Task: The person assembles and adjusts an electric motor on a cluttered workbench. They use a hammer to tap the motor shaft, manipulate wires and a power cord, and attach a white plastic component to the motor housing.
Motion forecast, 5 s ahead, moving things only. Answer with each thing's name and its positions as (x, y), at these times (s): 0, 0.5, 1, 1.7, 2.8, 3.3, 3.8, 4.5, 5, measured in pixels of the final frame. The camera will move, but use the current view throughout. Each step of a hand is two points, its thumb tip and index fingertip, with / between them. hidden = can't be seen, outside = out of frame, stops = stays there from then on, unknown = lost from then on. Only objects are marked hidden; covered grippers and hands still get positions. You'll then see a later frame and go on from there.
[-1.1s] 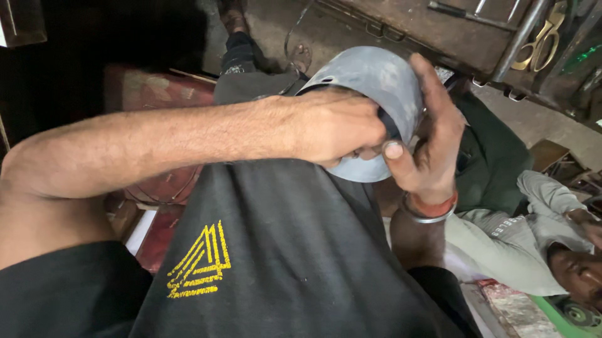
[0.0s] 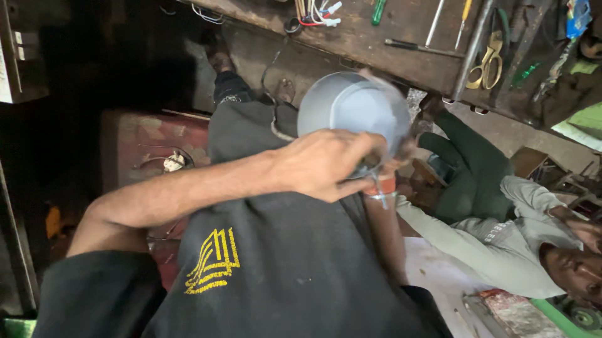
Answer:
gray cup-shaped motor cover: (355, 117) (447, 82) (446, 55) (415, 82) outside outside outside outside outside
dark motor power cord: (276, 122) (376, 101) (370, 172) (364, 70) (296, 86) (310, 51) outside outside hidden
left hand: (376, 193)/(384, 146) (393, 217)/(413, 206) (288, 219)/(283, 199) (395, 135)/(380, 144) (220, 178)/(206, 157) (348, 47)/(340, 38) (311, 4)/outside outside outside
right hand: (391, 138)/(368, 117) (468, 119)/(469, 84) (452, 88)/(478, 57) (426, 114)/(464, 63) (428, 18)/outside (373, 26)/outside outside outside outside

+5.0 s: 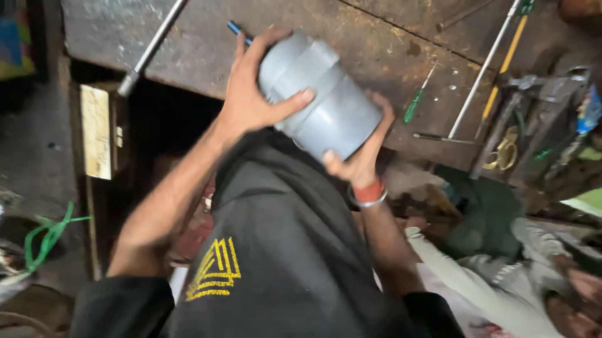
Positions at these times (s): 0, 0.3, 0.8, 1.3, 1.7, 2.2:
gray cup-shaped motor cover: (337, 122) (314, 149) (344, 148) (358, 171) (352, 180) (367, 192)
gray ribbed electric motor: (297, 73) (272, 111) (292, 111) (341, 118) (349, 108) (343, 112)
left hand: (308, 97)/(285, 33) (257, 108)/(257, 69) (313, 147)/(306, 63) (383, 164)/(373, 94) (382, 165)/(383, 87) (351, 193)/(388, 102)
right hand: (327, 149)/(381, 94) (284, 176)/(339, 144) (317, 182)/(379, 141) (399, 185)/(398, 154) (378, 184)/(391, 158) (433, 150)/(444, 144)

